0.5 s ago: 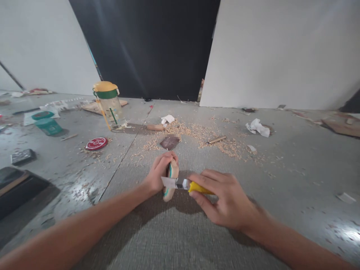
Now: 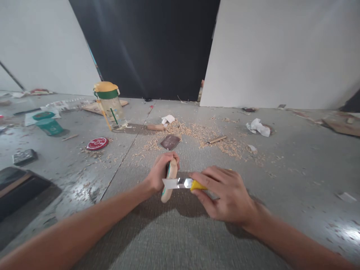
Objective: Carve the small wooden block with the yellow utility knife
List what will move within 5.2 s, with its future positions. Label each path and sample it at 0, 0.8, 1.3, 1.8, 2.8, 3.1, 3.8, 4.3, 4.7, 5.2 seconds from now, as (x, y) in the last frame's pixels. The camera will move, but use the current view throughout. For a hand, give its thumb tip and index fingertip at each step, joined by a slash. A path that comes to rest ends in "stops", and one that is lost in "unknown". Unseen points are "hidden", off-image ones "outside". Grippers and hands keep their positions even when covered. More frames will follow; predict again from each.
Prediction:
small wooden block with teal markings: (169, 180) (169, 182) (168, 185) (172, 172) (173, 176) (173, 180) stops
yellow utility knife: (195, 184) (188, 190) (210, 154) (193, 179) (197, 179) (202, 165) (198, 183) (201, 174) (198, 181) (205, 167)
left hand: (176, 158)/(175, 167) (178, 159)/(175, 168) (176, 162)/(173, 169) (170, 148)/(168, 161) (174, 151)/(170, 164) (174, 156)/(172, 166) (175, 156)/(172, 166) (173, 155)/(170, 166) stops
right hand: (196, 186)/(192, 179) (188, 193)/(183, 185) (207, 164)/(203, 156) (193, 185)/(190, 178) (196, 184)/(193, 177) (201, 171)/(199, 166) (197, 189)/(194, 183) (203, 178)/(201, 172) (197, 185)/(196, 178) (206, 172)/(204, 166)

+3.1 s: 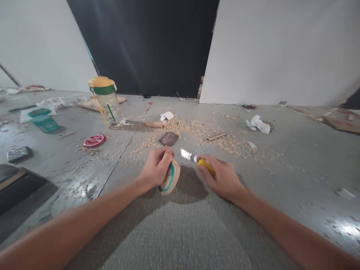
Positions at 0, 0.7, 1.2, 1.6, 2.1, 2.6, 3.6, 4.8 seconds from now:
yellow utility knife: (201, 162) (196, 180) (199, 172) (196, 178) (204, 164) (196, 180) (194, 182) (202, 166)
right hand: (199, 168)/(197, 163) (195, 186)/(192, 180) (201, 175)/(199, 169) (196, 182)/(194, 175) (204, 169)/(203, 164) (196, 185)/(194, 178) (193, 187)/(192, 180) (201, 172)/(200, 167)

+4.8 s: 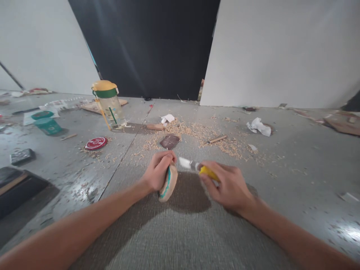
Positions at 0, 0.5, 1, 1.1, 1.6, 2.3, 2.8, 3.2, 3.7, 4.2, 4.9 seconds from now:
yellow utility knife: (203, 170) (195, 188) (196, 185) (208, 162) (193, 187) (204, 171) (185, 190) (188, 189) (191, 184) (185, 194) (187, 195)
left hand: (174, 157)/(172, 168) (175, 158)/(173, 169) (176, 158)/(174, 170) (178, 162)/(174, 173) (180, 162)/(175, 174) (178, 159)/(175, 171) (182, 161)/(175, 173) (181, 162)/(174, 174) (177, 154)/(174, 166) stops
right hand: (203, 175)/(201, 170) (194, 194)/(192, 189) (197, 186)/(197, 181) (207, 170)/(205, 166) (192, 194)/(191, 187) (202, 176)/(200, 170) (185, 196)/(181, 185) (187, 195)/(183, 185) (192, 188)/(186, 179) (183, 198)/(182, 189) (185, 200)/(182, 191)

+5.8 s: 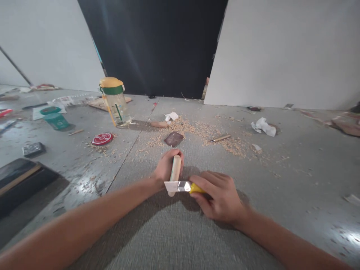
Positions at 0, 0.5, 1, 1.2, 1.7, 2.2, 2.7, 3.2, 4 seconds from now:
small wooden block with teal markings: (174, 175) (173, 177) (175, 175) (172, 177) (170, 176) (168, 180) (174, 172) (174, 174) (170, 175)
yellow utility knife: (193, 187) (207, 163) (193, 188) (194, 184) (188, 194) (197, 171) (194, 188) (193, 190) (199, 172)
right hand: (192, 193)/(189, 184) (204, 171)/(201, 164) (192, 194)/(188, 185) (197, 183)/(193, 175) (187, 199)/(183, 189) (197, 176)/(193, 169) (192, 194)/(188, 184) (192, 195)/(188, 185) (200, 175)/(197, 169)

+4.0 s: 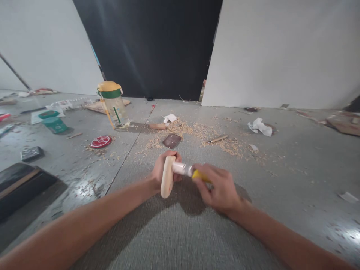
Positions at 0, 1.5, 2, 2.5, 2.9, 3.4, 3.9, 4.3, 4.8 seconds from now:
small wooden block with teal markings: (168, 177) (168, 180) (169, 187) (168, 181) (168, 182) (167, 183) (167, 185) (169, 181) (169, 179)
yellow utility knife: (196, 173) (187, 190) (199, 164) (183, 192) (184, 192) (185, 195) (192, 177) (186, 190) (189, 182)
left hand: (178, 152)/(176, 163) (181, 154)/(177, 167) (185, 158)/(181, 173) (184, 158)/(178, 169) (184, 159)/(179, 170) (184, 159)/(179, 171) (183, 159)/(180, 171) (182, 155)/(178, 167) (181, 155)/(178, 167)
right hand: (198, 176)/(194, 170) (187, 195)/(182, 185) (197, 172)/(191, 165) (185, 197)/(182, 185) (186, 195)/(181, 185) (189, 197)/(184, 186) (195, 180)/(192, 172) (188, 194)/(183, 184) (193, 181)/(190, 173)

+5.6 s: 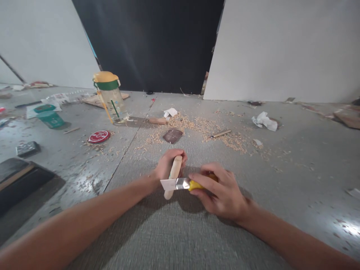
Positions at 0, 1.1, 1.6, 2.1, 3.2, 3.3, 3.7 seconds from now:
yellow utility knife: (192, 184) (193, 179) (197, 175) (193, 180) (192, 181) (191, 181) (206, 166)
right hand: (194, 188)/(189, 179) (194, 183)/(191, 174) (199, 177)/(196, 167) (195, 185)/(191, 174) (193, 186)/(190, 176) (193, 185)/(190, 177) (204, 169)/(203, 160)

